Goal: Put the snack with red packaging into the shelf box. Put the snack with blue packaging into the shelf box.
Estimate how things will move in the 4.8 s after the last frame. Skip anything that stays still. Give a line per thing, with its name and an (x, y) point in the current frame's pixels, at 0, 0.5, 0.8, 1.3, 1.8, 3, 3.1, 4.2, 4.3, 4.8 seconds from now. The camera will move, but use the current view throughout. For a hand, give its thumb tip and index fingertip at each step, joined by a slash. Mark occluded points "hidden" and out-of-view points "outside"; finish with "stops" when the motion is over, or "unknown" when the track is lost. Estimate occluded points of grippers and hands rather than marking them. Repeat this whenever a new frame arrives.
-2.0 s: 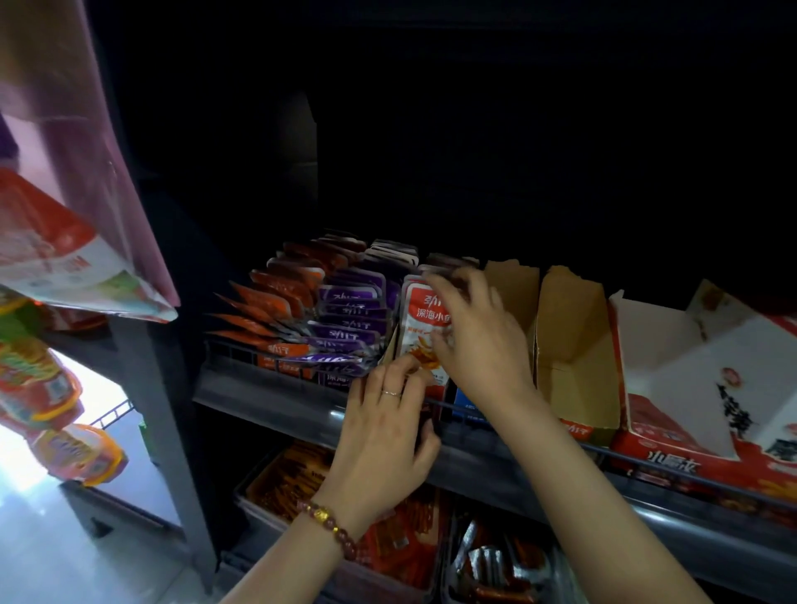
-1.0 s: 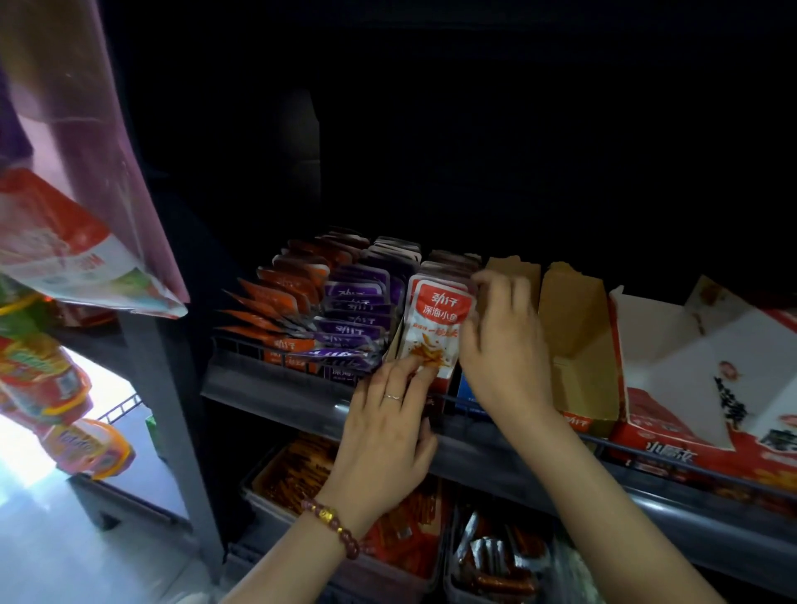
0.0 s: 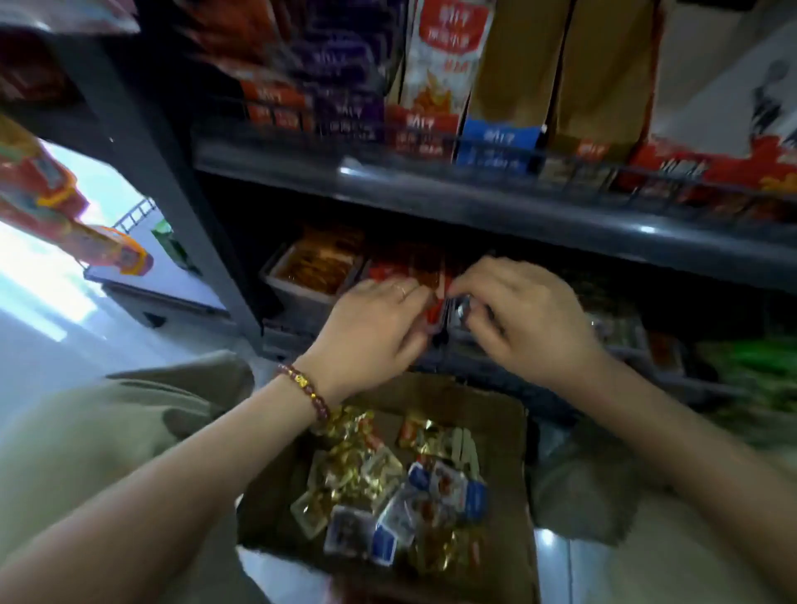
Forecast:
blue and white snack packets: (443, 486) (443, 486) (396, 486) (324, 499) (302, 487) (513, 237) (529, 214) (526, 46) (523, 55) (519, 40)
left hand: (420, 325)/(420, 314) (327, 510)/(323, 513) (337, 481)/(344, 478) (337, 492)/(336, 485) (310, 478)/(313, 469) (523, 259)/(529, 175) (531, 238)/(533, 150) (482, 162)/(490, 138) stops
right hand: (471, 296)/(454, 289) (441, 510)/(440, 466) (411, 509)/(399, 467) (401, 512)/(387, 476) (414, 493)/(408, 482) (470, 205)/(517, 190) (491, 166)/(530, 175) (532, 23)/(551, 2) (539, 25)/(560, 3) (546, 18)/(552, 13)

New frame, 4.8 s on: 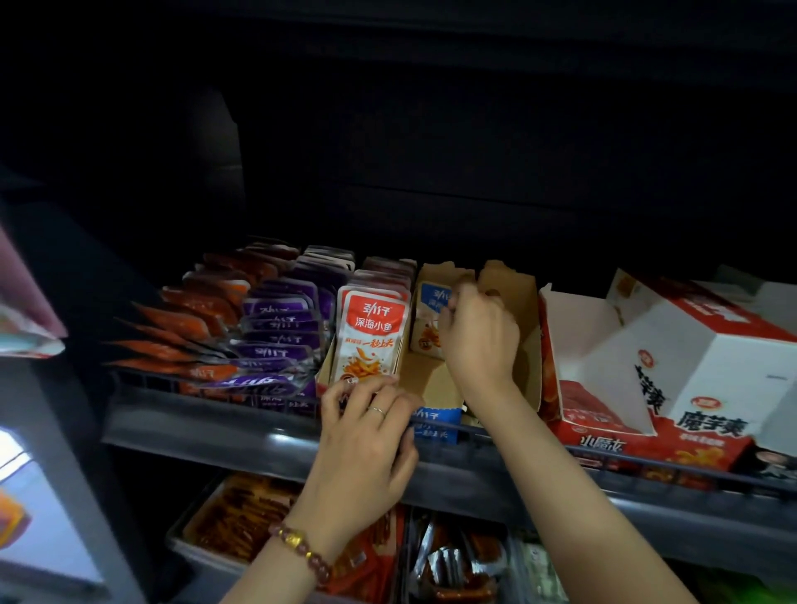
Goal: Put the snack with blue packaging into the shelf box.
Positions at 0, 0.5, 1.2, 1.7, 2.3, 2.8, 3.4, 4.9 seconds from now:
blue and white snack packets: (433, 319) (440, 311) (432, 342) stops
left hand: (409, 432)/(419, 408) (410, 433)/(419, 406) outside outside outside outside outside outside/(386, 530)
right hand: (453, 299)/(458, 295) (439, 333)/(441, 304) outside outside outside outside outside (390, 575)/(392, 543)

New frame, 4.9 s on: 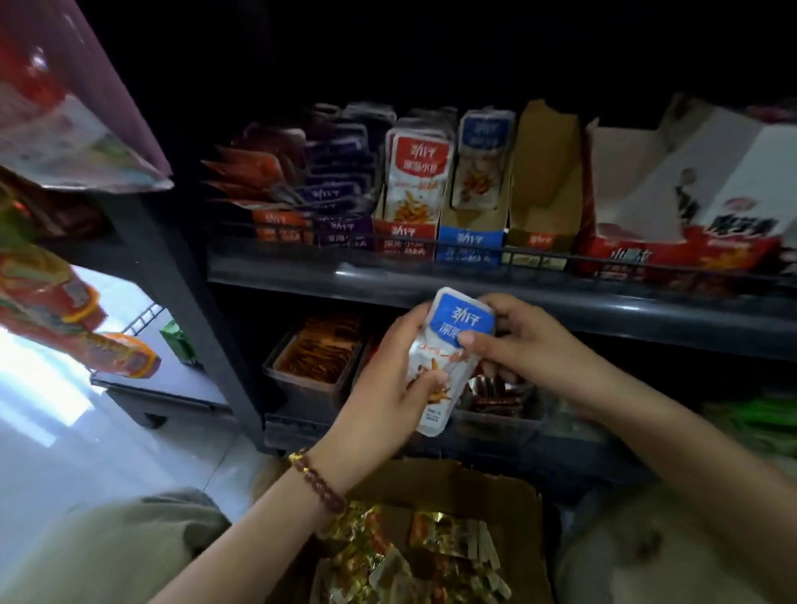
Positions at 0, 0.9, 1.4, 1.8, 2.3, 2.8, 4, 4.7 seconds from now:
blue and white snack packet: (446, 359) (500, 108) (488, 128) (484, 163) stops
gold snack packets: hidden hidden hidden hidden hidden hidden (432, 592) (396, 592)
left hand: (448, 365)/(449, 299) (480, 256)/(471, 227) (484, 261)/(471, 226) (480, 262)/(472, 228) (481, 263)/(471, 226) (477, 259)/(469, 220) (393, 602)/(416, 599) outside/(349, 562)
right hand: (452, 333)/(452, 316) (502, 85)/(514, 62) (496, 106)/(504, 86) (493, 139)/(499, 106) (485, 157)/(480, 153) (494, 141)/(520, 126) (479, 599)/outside (402, 583)/(406, 562)

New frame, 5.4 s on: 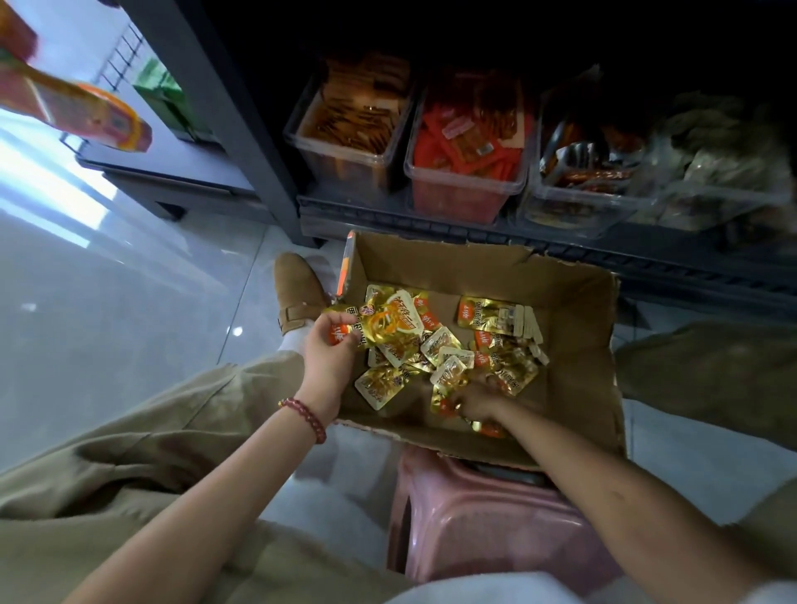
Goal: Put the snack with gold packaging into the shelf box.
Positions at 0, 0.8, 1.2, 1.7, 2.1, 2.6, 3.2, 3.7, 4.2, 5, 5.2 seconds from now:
gold snack packets: (380, 324) (442, 270) (583, 232) (713, 139) outside hidden outside outside outside outside outside
left hand: (354, 329)/(355, 320) (434, 226)/(451, 226) (677, 48)/(644, 95) (755, 131)/outside outside unknown
right hand: (457, 409)/(449, 404) (523, 245)/(493, 243) (595, 194)/(613, 78) outside outside unknown

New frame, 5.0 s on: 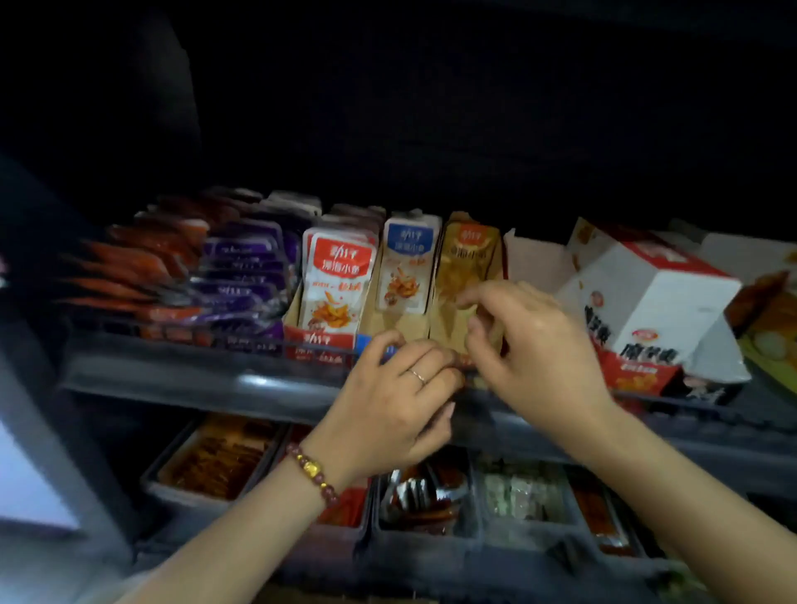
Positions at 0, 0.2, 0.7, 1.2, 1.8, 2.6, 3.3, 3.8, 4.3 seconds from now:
gold snack packets: hidden hidden outside outside outside outside outside (420, 573) (495, 357)
left hand: (449, 396)/(449, 377) (388, 533)/(372, 520) outside outside outside outside outside (443, 551)/(429, 504) (499, 370)/(440, 319)
right hand: (473, 316)/(460, 302) (423, 539)/(407, 510) outside outside outside outside outside (437, 535)/(444, 494) (488, 343)/(509, 297)

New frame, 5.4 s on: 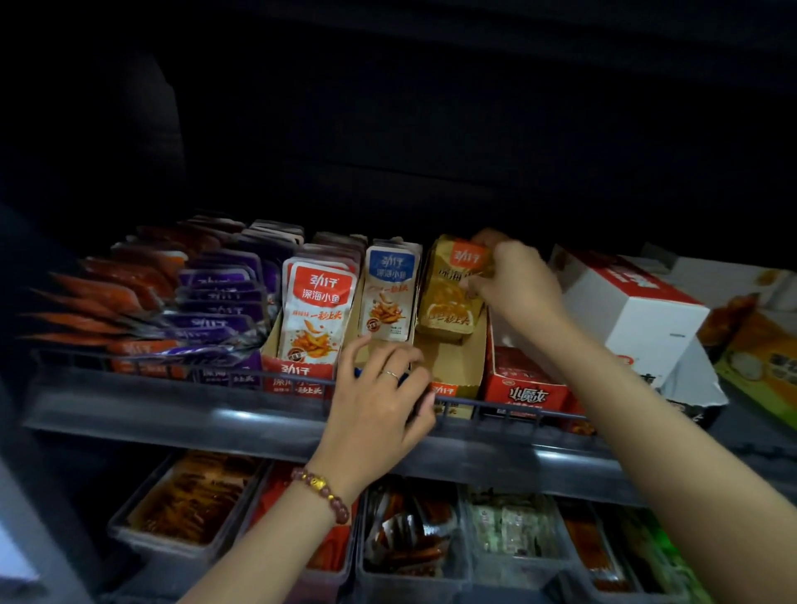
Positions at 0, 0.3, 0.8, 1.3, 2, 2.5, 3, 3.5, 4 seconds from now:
gold snack packets: (453, 286) (446, 290) (445, 293) (442, 291) (448, 311) stops
left hand: (427, 386)/(420, 384) (427, 387)/(418, 382) (427, 387)/(420, 383) (427, 388)/(427, 369) outside outside outside outside outside
right hand: (460, 276)/(468, 247) (479, 285)/(477, 254) (458, 305)/(445, 281) (443, 304)/(441, 280) (378, 599)/(376, 603) outside outside outside outside

